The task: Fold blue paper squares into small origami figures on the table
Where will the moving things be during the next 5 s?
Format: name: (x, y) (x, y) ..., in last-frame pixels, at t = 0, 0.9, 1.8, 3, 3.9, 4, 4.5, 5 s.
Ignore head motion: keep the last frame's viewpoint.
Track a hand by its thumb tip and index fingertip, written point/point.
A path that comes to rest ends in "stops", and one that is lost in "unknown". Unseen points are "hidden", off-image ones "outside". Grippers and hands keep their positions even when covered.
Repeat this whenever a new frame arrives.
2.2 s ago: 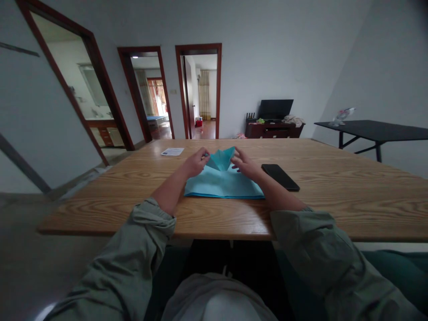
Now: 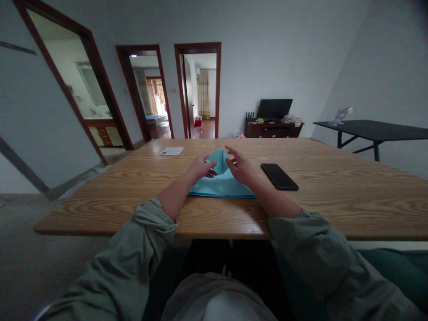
creased blue origami paper: (218, 160) (219, 159) (218, 164) (219, 165) (224, 160) (225, 159) (218, 150) (221, 152)
left hand: (220, 162)/(217, 161) (219, 164)/(221, 150) (220, 161)/(216, 154) (219, 167)/(222, 159) (221, 165)/(217, 152) (223, 168)/(220, 156) (218, 161)/(215, 155) (222, 161)/(217, 153)
right hand: (226, 161)/(226, 147) (222, 165)/(220, 150) (226, 169)/(218, 158) (225, 162)/(226, 164) (237, 150)/(237, 151) (239, 148)/(240, 150) (223, 164)/(225, 148) (219, 165)/(218, 153)

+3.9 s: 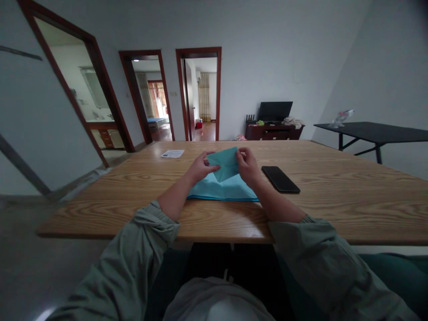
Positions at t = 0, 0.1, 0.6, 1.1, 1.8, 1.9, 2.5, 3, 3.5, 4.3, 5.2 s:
creased blue origami paper: (224, 163) (225, 162) (218, 153) (221, 155) (219, 160) (219, 158) (217, 167) (215, 165) (213, 166) (222, 157) (233, 151)
left hand: (221, 168)/(217, 155) (223, 171)/(220, 159) (219, 164)/(216, 158) (222, 164)/(217, 156) (207, 161)/(210, 153) (206, 161)/(210, 153) (212, 172)/(208, 157) (212, 163)/(211, 163) (212, 162)/(212, 162) (217, 161)/(218, 162) (231, 170)/(234, 156)
right hand: (237, 153)/(237, 154) (239, 151)/(240, 153) (223, 167)/(225, 151) (220, 168)/(218, 156) (233, 161)/(231, 156) (235, 161)/(231, 152) (232, 169)/(226, 164) (230, 169)/(228, 168) (222, 177)/(218, 164) (228, 168)/(228, 168) (228, 166)/(224, 165)

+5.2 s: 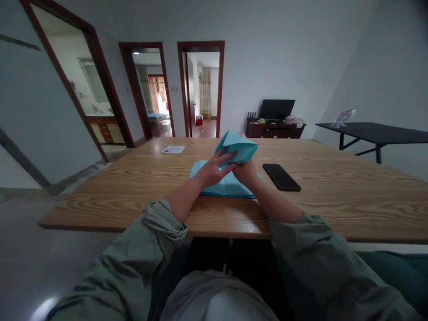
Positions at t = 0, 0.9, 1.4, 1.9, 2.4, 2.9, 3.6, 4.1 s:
creased blue origami paper: (236, 147) (226, 146) (223, 156) (222, 173) (223, 171) (220, 174) (225, 177) (224, 176)
left hand: (233, 167)/(237, 153) (197, 139)/(200, 143) (196, 148)/(194, 149) (204, 167)/(200, 164) (203, 165)/(204, 151) (195, 170)/(203, 159) (222, 181)/(223, 173) (227, 185)/(219, 170)
right hand: (230, 163)/(226, 162) (248, 151)/(249, 150) (255, 152)/(259, 146) (249, 176)/(249, 170) (248, 176)/(246, 166) (247, 180)/(240, 170) (240, 174)/(241, 170) (220, 171)/(222, 167)

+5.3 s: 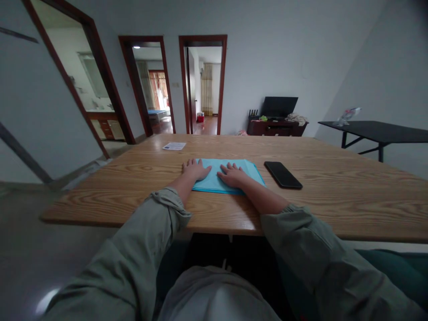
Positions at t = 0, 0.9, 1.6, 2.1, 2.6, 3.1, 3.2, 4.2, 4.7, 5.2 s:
creased blue origami paper: (222, 174) (224, 173) (224, 163) (227, 163) (227, 163) (227, 163) (227, 163) (226, 163) (226, 169) (225, 169)
stack of blue paper sheets: (224, 190) (226, 188) (233, 174) (235, 175) (243, 165) stops
left hand: (212, 166)/(200, 159) (213, 171)/(209, 163) (212, 176)/(210, 166) (211, 177)/(209, 162) (207, 168)/(209, 165) (207, 161)/(208, 161) (207, 165)/(210, 164) (216, 182)/(217, 178) (217, 172)/(219, 168) (212, 166)/(208, 160)
right hand: (217, 173)/(221, 165) (233, 197)/(227, 182) (240, 162)/(241, 154) (255, 157)/(258, 152) (260, 156)/(261, 154) (256, 159)/(256, 160) (256, 159)/(258, 158) (228, 171)/(224, 169) (228, 181)/(222, 175) (231, 183)/(223, 177)

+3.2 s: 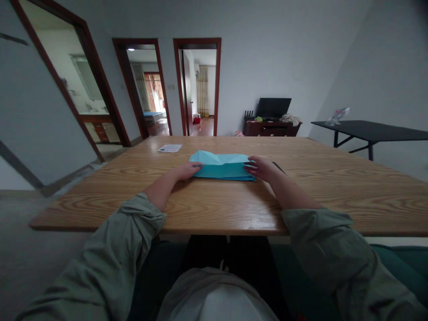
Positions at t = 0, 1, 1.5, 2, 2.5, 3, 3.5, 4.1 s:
left hand: (201, 167)/(204, 166) (209, 184)/(211, 180) (210, 174)/(213, 169) (205, 168)/(202, 162) (207, 168)/(201, 160) unknown
right hand: (248, 160)/(250, 159) (220, 173)/(217, 170) (221, 182)/(215, 176) (224, 184)/(216, 179) (215, 191)/(205, 181) (212, 183)/(206, 178) (219, 181)/(214, 177) (220, 179)/(216, 170)

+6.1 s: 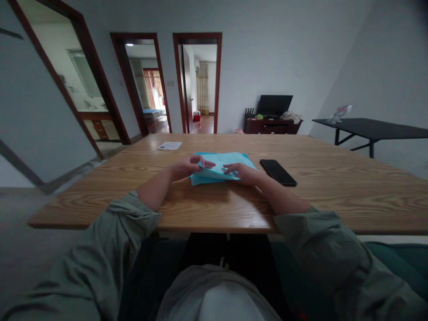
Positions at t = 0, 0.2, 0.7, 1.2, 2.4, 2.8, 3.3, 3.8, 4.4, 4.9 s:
creased blue origami paper: (220, 167) (219, 167) (218, 166) (217, 165) (214, 169) (228, 173) (221, 157) (218, 167) (217, 171) (217, 172)
left hand: (204, 171)/(204, 169) (202, 181)/(204, 173) (203, 169)/(200, 159) (203, 176)/(206, 169) (191, 143)/(192, 138) (238, 162)/(236, 148) (207, 144)/(209, 141) (203, 170)/(202, 159) (208, 175)/(215, 170) (213, 182)/(219, 173)
right hand: (231, 181)/(223, 176) (229, 181)/(223, 175) (225, 169)/(228, 159) (224, 170)/(222, 168) (231, 162)/(230, 161) (231, 151)/(227, 147) (247, 141)/(241, 144) (234, 170)/(231, 161) (232, 173)/(220, 171) (222, 183)/(217, 172)

